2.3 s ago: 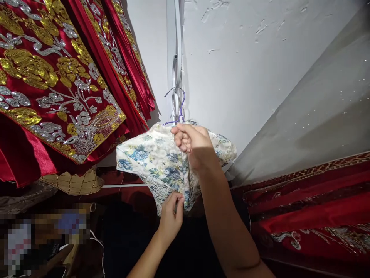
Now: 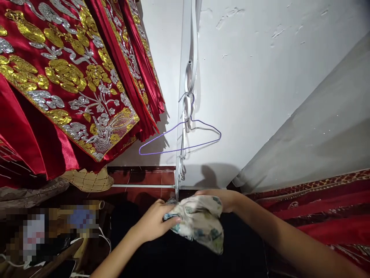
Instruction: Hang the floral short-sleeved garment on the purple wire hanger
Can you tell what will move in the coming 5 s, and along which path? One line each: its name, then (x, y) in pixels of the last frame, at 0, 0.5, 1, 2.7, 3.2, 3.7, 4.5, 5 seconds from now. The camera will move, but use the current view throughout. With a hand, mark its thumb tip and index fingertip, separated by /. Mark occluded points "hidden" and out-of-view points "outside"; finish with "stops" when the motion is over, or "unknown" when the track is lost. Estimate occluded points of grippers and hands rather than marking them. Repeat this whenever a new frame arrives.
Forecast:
floral short-sleeved garment: (195, 219) (179, 187) (188, 186) (202, 177) (205, 171) (201, 195) (156, 213) (187, 164)
purple wire hanger: (184, 134) (184, 134) (184, 134) (194, 128) (198, 123) (176, 155) (157, 175) (182, 113)
left hand: (179, 218)/(175, 224) (158, 200)/(155, 205) (148, 170)/(149, 169) (163, 137)/(164, 131) (157, 144)/(152, 149) (174, 153)/(183, 154) (162, 177)/(162, 180) (161, 174)/(160, 168)
right hand: (197, 187)/(200, 190) (194, 154)/(190, 144) (210, 165)/(206, 157) (241, 144)/(220, 142) (242, 148)/(231, 150) (228, 207)/(216, 184) (206, 168)/(215, 176) (238, 123)/(233, 129)

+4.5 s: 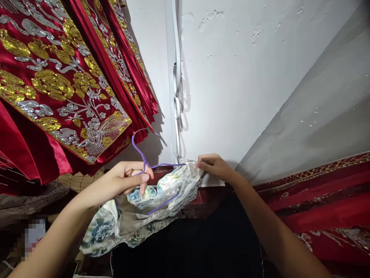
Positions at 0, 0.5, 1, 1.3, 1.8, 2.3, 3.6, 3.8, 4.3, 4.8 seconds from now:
floral short-sleeved garment: (147, 210) (179, 162) (183, 172) (170, 165) (175, 164) (176, 166) (162, 166) (175, 180) (180, 211) (173, 180)
purple wire hanger: (147, 174) (171, 113) (175, 130) stops
left hand: (151, 176)/(153, 179) (152, 173)/(150, 167) (165, 171)/(165, 184) (166, 178)/(171, 186) (177, 191)/(178, 185) (184, 187)/(184, 191) (118, 168)/(123, 178) (154, 173)/(156, 175) (176, 187)/(185, 177) (147, 186)/(143, 193)
right hand: (196, 165)/(206, 172) (224, 121)/(220, 126) (238, 151)/(237, 152) (187, 182)/(181, 194) (179, 188)/(179, 200) (185, 140)/(183, 151) (178, 181)/(183, 196) (179, 197)/(183, 212) (180, 191)/(182, 210) (189, 150)/(185, 143)

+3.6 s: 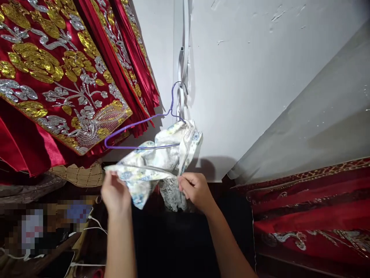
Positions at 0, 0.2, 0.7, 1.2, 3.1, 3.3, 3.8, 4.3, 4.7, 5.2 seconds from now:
floral short-sleeved garment: (162, 162) (175, 177) (180, 210) (173, 177) (189, 166) (196, 159) (138, 221) (183, 159) (180, 166) (169, 163)
purple wire hanger: (159, 130) (159, 130) (159, 130) (159, 130) (159, 130) (161, 116) (140, 154) (209, 111) (183, 127) (183, 127)
left hand: (115, 162)/(121, 173) (154, 169)/(155, 170) (177, 185)/(186, 174) (146, 182)/(141, 189) (143, 128)/(148, 130) (158, 123)/(149, 132) (147, 123)/(163, 146) (142, 155)/(154, 156) (151, 175)/(148, 170) (150, 184)/(138, 180)
right hand: (178, 178)/(183, 194) (178, 194)/(181, 209) (181, 189)/(182, 208) (191, 146)/(187, 139) unknown

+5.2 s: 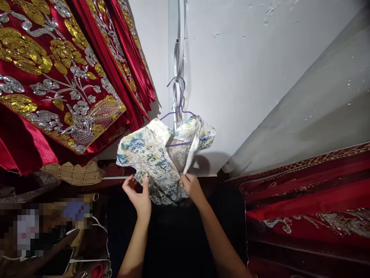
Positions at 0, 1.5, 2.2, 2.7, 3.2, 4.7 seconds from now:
floral short-sleeved garment: (166, 158) (171, 151) (194, 176) (185, 193) (166, 172) (186, 159)
right hand: (181, 173)/(182, 186) (176, 168)/(177, 177) (204, 162)/(205, 159) (182, 183)/(185, 177) (190, 148)/(189, 149) unknown

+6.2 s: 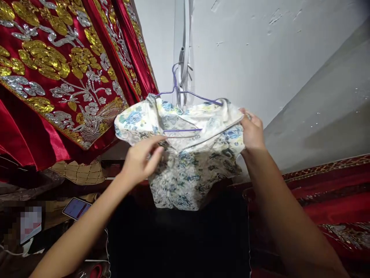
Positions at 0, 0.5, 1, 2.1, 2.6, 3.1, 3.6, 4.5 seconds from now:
floral short-sleeved garment: (182, 154) (188, 160) (179, 153) (191, 155) (180, 169) (162, 188) (198, 196) (174, 175)
purple wire hanger: (178, 102) (183, 124) stops
left hand: (162, 150)/(166, 137) (185, 181)/(186, 184) (185, 159)/(175, 153) (182, 154)/(172, 149) (150, 131)/(152, 128) (156, 172)/(158, 168) (179, 169)/(186, 178) (150, 178)/(143, 181)
right hand: (237, 112)/(232, 113) (244, 157)/(250, 154) (182, 181)/(184, 187) (256, 119)/(247, 122) (219, 168)/(220, 169) (171, 173)/(168, 182) unknown

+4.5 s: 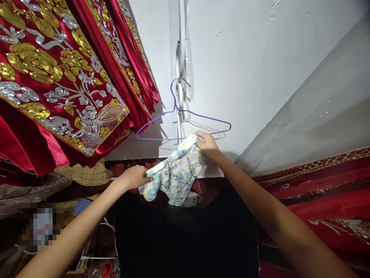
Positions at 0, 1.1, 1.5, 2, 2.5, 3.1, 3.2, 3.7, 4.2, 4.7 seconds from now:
floral short-sleeved garment: (176, 174) (182, 168) (193, 161) (198, 162) (191, 160) (168, 213) (148, 211) (183, 152) (173, 161) (173, 157)
purple wire hanger: (180, 124) (192, 129) (188, 121) (176, 117) (177, 115) (139, 151) (140, 151) (201, 106) (183, 122) (183, 122)
left hand: (153, 178)/(146, 181) (150, 138)/(160, 128) (150, 135)/(159, 130) (145, 130)/(147, 126) (137, 127)/(142, 129) (141, 124)/(158, 128) (149, 120)/(172, 128) (144, 149)/(153, 148) (158, 174)/(160, 171) (172, 186)/(162, 177)
right hand: (197, 142)/(191, 139) (213, 155)/(209, 140) (233, 140)/(243, 117) (228, 132)/(223, 144) (257, 119)/(223, 125) (193, 166)/(190, 139) (189, 167)/(188, 137) (219, 141)/(225, 120) (199, 167)/(199, 165) (184, 180)/(188, 193)

